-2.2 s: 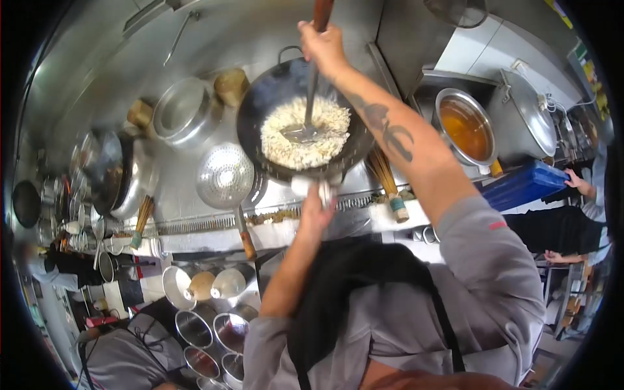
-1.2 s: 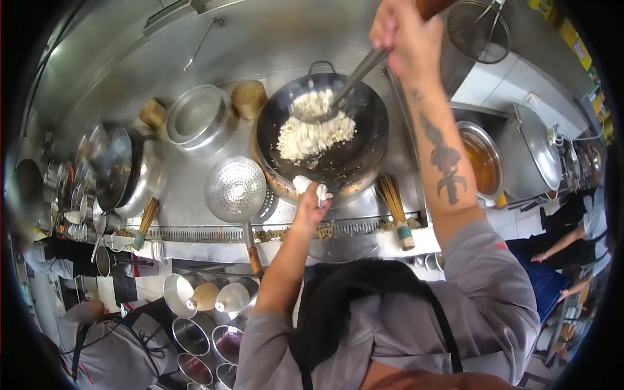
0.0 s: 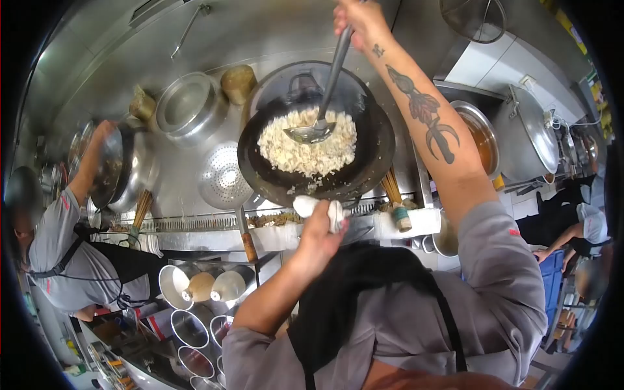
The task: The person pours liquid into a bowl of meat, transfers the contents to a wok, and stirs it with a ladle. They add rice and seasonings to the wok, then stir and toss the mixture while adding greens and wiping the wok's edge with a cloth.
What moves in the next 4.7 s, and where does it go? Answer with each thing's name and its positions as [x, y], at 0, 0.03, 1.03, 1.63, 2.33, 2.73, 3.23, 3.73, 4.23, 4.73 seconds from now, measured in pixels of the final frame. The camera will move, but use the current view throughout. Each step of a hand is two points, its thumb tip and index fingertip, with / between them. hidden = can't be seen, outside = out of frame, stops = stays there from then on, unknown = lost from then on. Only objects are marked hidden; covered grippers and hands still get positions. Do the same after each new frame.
black wok: [316, 148] [316, 146] [313, 127] [309, 112] [312, 152] [318, 146] [315, 139] [309, 132] [309, 112] [306, 113]
metal ladle with wooden handle: [337, 63] [339, 66] [364, 34] [307, 74] [333, 66] [327, 57] [322, 73] [321, 83] [324, 56] [304, 60]
white cloth: [321, 210] [319, 204] [308, 192] [306, 168] [322, 215] [323, 233] [312, 218] [305, 185] [302, 169] [303, 168]
left hand: [323, 194]/[330, 195] [320, 188]/[328, 189] [311, 188]/[317, 190] [311, 161]/[314, 163] [324, 196]/[332, 197] [328, 218]/[332, 219] [316, 209]/[322, 208] [307, 179]/[315, 181] [308, 161]/[311, 164] [308, 162]/[311, 164]
right hand: outside/[335, 6] outside/[336, 9] outside [287, 47]/[295, 54] [327, 6]/[334, 14] outside/[318, 4] [311, 22]/[315, 37] [311, 21]/[317, 35] [319, 21]/[324, 37] [279, 32]/[287, 41]

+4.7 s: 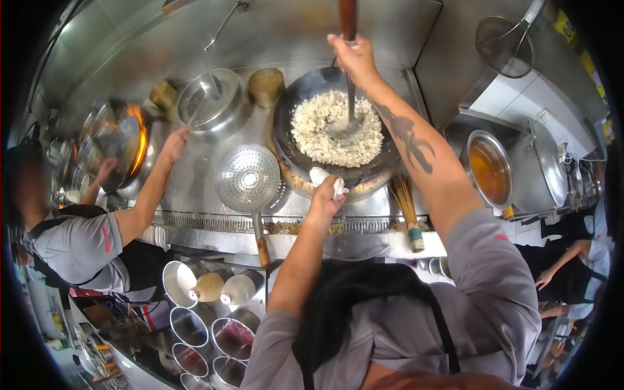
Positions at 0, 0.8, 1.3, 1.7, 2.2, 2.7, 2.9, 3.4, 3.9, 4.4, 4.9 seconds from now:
black wok: [338, 127] [348, 144] [347, 159] [341, 134] [337, 125] [339, 127] [339, 134] [349, 162] [346, 150] [336, 128] [334, 127]
metal ladle with wooden handle: [350, 76] [380, 102] [385, 105] [425, 69] [345, 95] [349, 95] [364, 93] [387, 82] [378, 99] [351, 94] [348, 77]
white cloth: [329, 181] [337, 203] [335, 208] [326, 187] [329, 181] [328, 181] [333, 191] [336, 252] [331, 227] [326, 181] [325, 181]
left hand: [335, 175]/[337, 178] [343, 199]/[348, 202] [338, 200]/[347, 203] [332, 181]/[336, 185] [336, 175]/[338, 177] [335, 174]/[339, 177] [341, 187]/[346, 188] [341, 242]/[347, 244] [334, 223]/[342, 225] [332, 176]/[334, 179] [332, 173]/[334, 176]
right hand: [329, 44]/[336, 54] [380, 43]/[384, 53] [383, 34]/[389, 46] outside/[469, 18] [344, 53]/[350, 66] [327, 60]/[334, 69] [350, 55]/[356, 65] [389, 19]/[392, 35] [374, 54]/[376, 71] [342, 65]/[346, 74] [331, 46]/[336, 56]

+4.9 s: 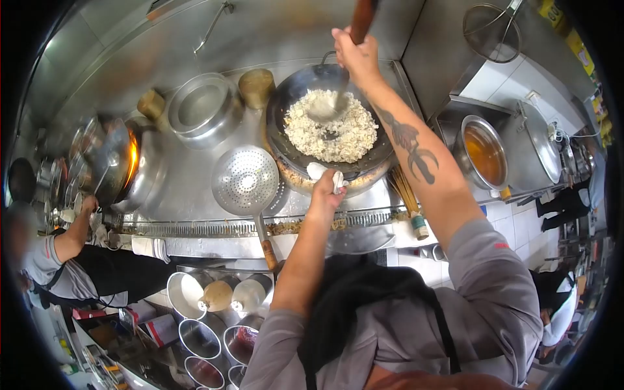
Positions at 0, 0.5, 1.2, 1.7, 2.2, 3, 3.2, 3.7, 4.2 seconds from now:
black wok: [331, 121] [338, 147] [346, 159] [336, 128] [332, 121] [333, 124] [343, 154] [345, 139] [342, 155]
metal ladle with wooden handle: [348, 68] [378, 75] [401, 98] [437, 56] [350, 78] [355, 100] [381, 73] [388, 88] [401, 76]
white cloth: [327, 175] [345, 215] [343, 219] [325, 184] [328, 177] [329, 177] [351, 221] [343, 206] [338, 235]
left hand: [334, 168]/[335, 170] [347, 205]/[356, 206] [348, 203]/[356, 206] [329, 175]/[334, 179] [334, 167]/[336, 170] [335, 169]/[338, 172] [358, 205]/[364, 205] [349, 199]/[353, 199] [344, 223]/[349, 223]
right hand: [330, 39]/[335, 49] [373, 27]/[377, 39] [408, 2]/[412, 19] outside/[470, 7] [329, 55]/[336, 64] [325, 70]/[338, 82] [377, 19]/[384, 34] [393, 3]/[403, 19] [410, 11]/[412, 32]

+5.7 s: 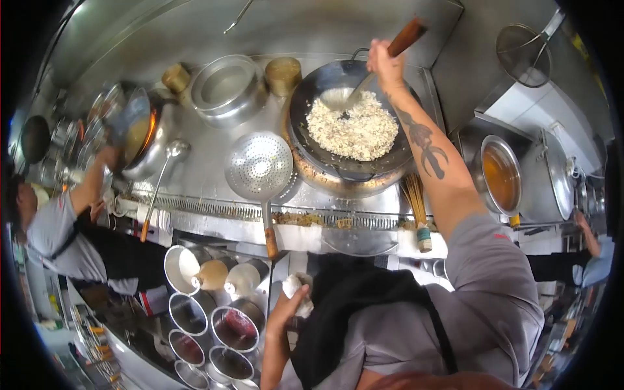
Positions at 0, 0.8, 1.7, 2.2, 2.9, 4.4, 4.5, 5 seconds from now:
metal ladle with wooden handle: [371, 76] [425, 87] [396, 73] [380, 70] [381, 97] [377, 74] [386, 64] [371, 70]
white cloth: [296, 291] [303, 329] [303, 340] [300, 337] [296, 324] [310, 335] [306, 335] [302, 329]
left hand: [306, 287]/[304, 283] [305, 310]/[308, 311] [315, 331]/[318, 334] [317, 334]/[313, 332] [308, 321]/[307, 324] [306, 321]/[307, 322] [306, 320]/[308, 320] [318, 329]/[309, 326]
right hand: [370, 35]/[375, 46] [415, 58]/[423, 68] [392, 34]/[395, 45] [367, 38]/[373, 46] [364, 68]/[374, 76] [366, 53]/[372, 65] [373, 42]/[377, 54] [358, 51]/[360, 63]

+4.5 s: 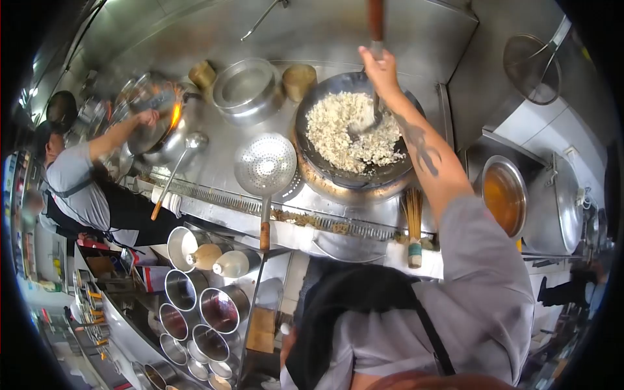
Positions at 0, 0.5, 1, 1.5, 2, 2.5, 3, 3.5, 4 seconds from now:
metal ladle with wooden handle: [377, 76] [363, 81] [371, 97] [401, 104] [385, 93] [368, 89] [356, 102] [402, 105] hidden
white cloth: [286, 330] [285, 324] [275, 283] [298, 228] [300, 231] stops
left hand: [288, 315]/[290, 316] [300, 327]/[293, 323] [283, 283]/[286, 283] [302, 236]/[286, 222] [302, 242]/[283, 217] [295, 316]/[287, 308] [309, 332]/[303, 328] [312, 344]/[308, 340] [299, 362]/[290, 357]
right hand: [365, 54]/[369, 66] [351, 63]/[353, 74] [360, 80]/[366, 89] [389, 82]/[391, 93] [383, 67]/[384, 75] [356, 77]/[358, 85] [346, 79]/[349, 87] [380, 82]/[383, 93] [393, 130]/[390, 126]

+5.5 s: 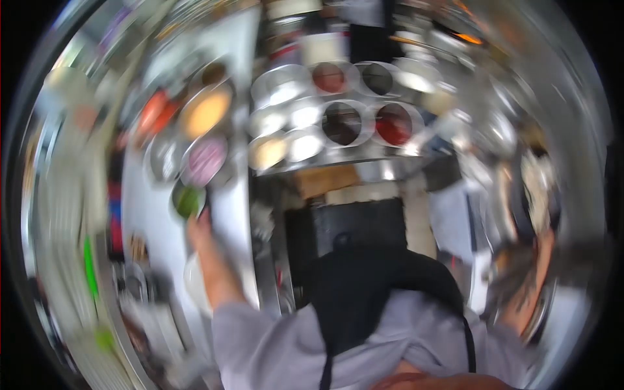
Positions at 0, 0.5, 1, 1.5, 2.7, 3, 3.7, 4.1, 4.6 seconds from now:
metal ladle with wooden handle: hidden [549, 224] [551, 235] [558, 246] [541, 234] [536, 236] [542, 234] [548, 245] [544, 258]
small steel bowl: [188, 200] [211, 176] [535, 123] [574, 177] [542, 154] [329, 157] [196, 222] hidden hidden
chopped greens: [187, 202] [205, 177] [517, 112] [559, 181] [535, 192] stops
left hand: [205, 213]/[201, 211] [216, 191]/[205, 183] [504, 118]/[496, 112] [562, 173]/[563, 170] [510, 148]/[506, 150] [313, 181]/[314, 188] [335, 205]/[337, 203] [460, 202]/[459, 184] [479, 181]/[487, 164]
right hand: [537, 226]/[539, 219] [537, 252]/[539, 249] [538, 263]/[542, 258] [546, 260]/[546, 258] [530, 262]/[535, 255] [526, 262]/[530, 252] [533, 253]/[536, 247] [538, 271]/[541, 269] [536, 291]/[542, 283]

